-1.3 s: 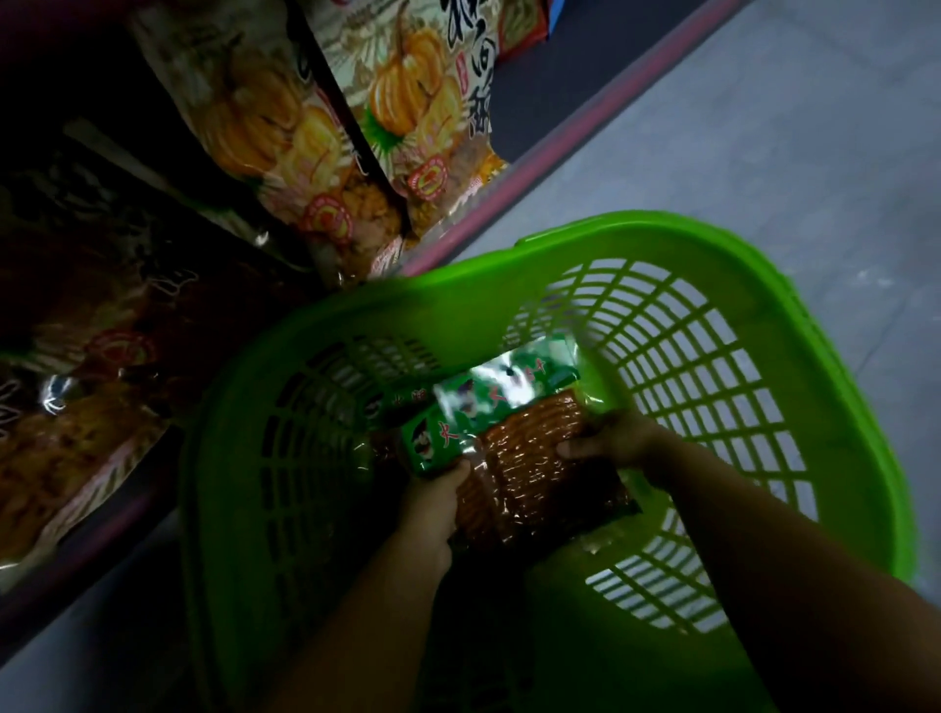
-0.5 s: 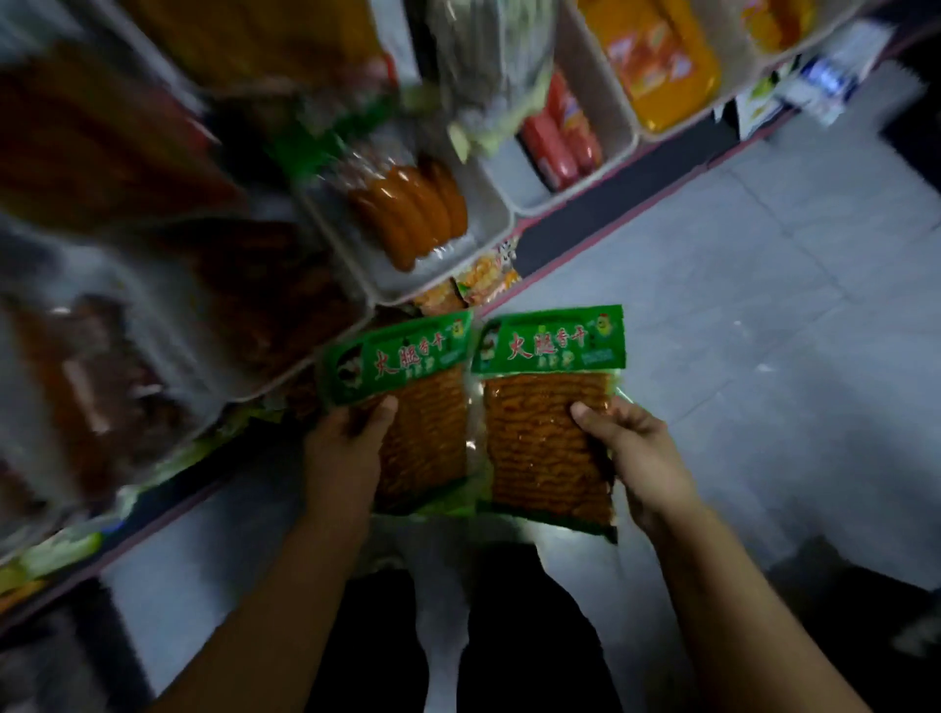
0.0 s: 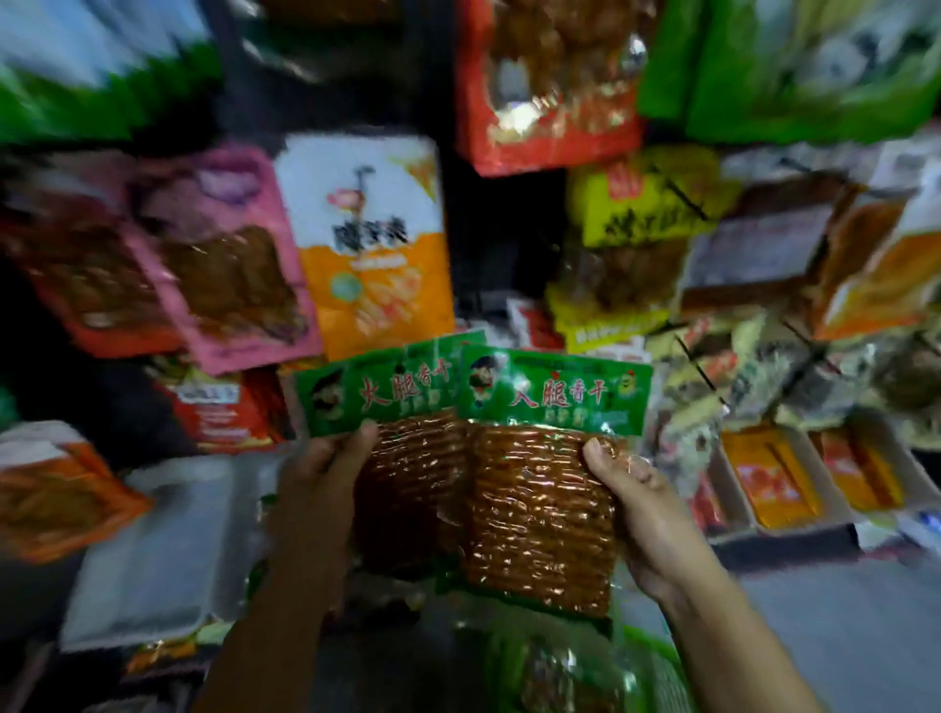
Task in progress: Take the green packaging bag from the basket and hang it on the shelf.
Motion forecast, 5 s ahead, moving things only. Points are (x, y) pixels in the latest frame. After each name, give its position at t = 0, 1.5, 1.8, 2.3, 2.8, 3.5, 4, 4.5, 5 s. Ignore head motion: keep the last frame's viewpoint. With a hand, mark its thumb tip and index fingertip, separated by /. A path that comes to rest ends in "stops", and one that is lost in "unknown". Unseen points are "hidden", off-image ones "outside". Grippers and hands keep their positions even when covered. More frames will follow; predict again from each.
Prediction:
green-topped dried tofu packet: (400, 463) outside outside outside outside outside hidden hidden hidden
green-topped dried tofu packet: (544, 490) outside outside outside outside outside outside outside outside
right hand: (580, 453)/(553, 455) outside outside outside outside outside outside unknown

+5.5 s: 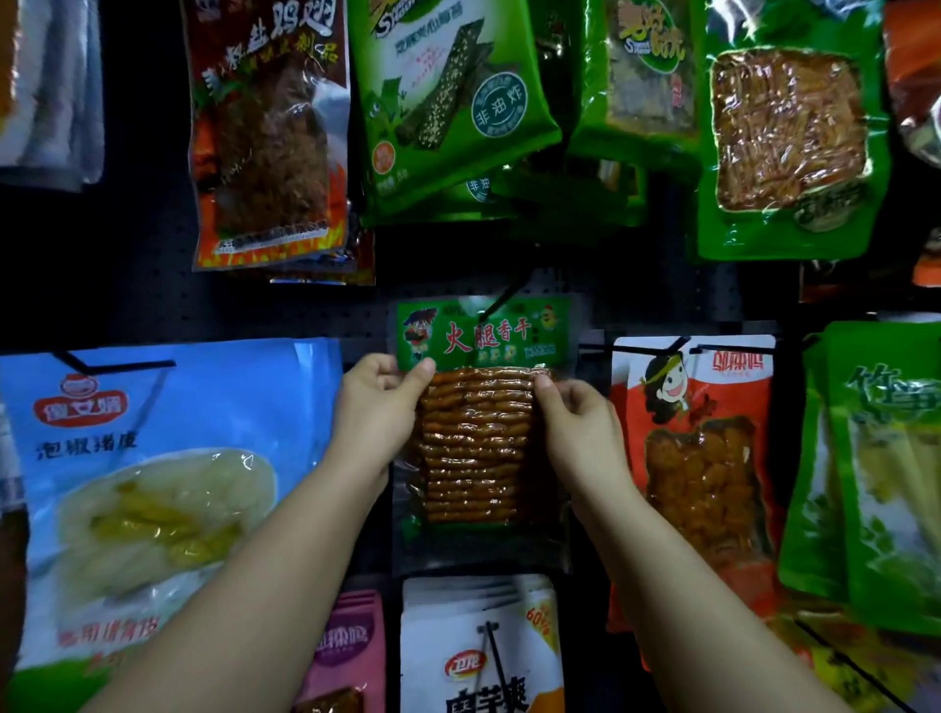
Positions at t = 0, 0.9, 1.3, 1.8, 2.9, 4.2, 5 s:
green-topped dried tofu packet: (481, 423) (472, 412) (471, 390) stops
green-topped dried tofu packet: hidden hidden hidden outside outside outside (288, 652)
left hand: (428, 357)/(413, 362) (430, 465)/(410, 464) (400, 642)/(391, 635) outside outside outside (333, 511)/(365, 501)
right hand: (541, 370)/(532, 397) (509, 469)/(527, 461) (533, 641)/(544, 635) outside unknown

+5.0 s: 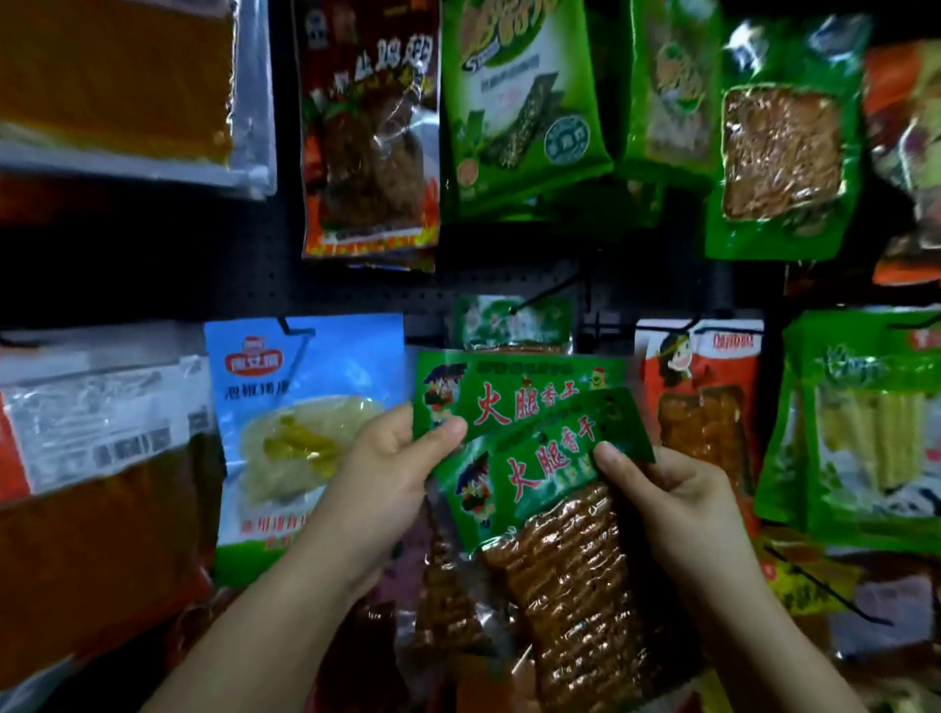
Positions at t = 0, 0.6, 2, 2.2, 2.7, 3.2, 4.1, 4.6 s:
green-topped dried tofu packet: (470, 492) (557, 349) (492, 375) (492, 376) (517, 329) hidden hidden hidden
green-topped dried tofu packet: (576, 559) (644, 409) (537, 422) (535, 426) (556, 429) (590, 401) (576, 384) (530, 382)
left hand: (470, 424)/(486, 421) (597, 219)/(589, 224) (473, 324)/(450, 319) (471, 330)/(453, 324) (527, 341)/(516, 345) (567, 278)/(565, 293) (557, 260)/(549, 271) (486, 325)/(468, 317)
right hand: (600, 454)/(590, 481) (677, 320)/(673, 362) (569, 354)/(564, 380) (566, 358)/(563, 384) (604, 365)/(585, 377) (630, 294)/(617, 305) (614, 272)/(608, 281) (575, 350)/(566, 366)

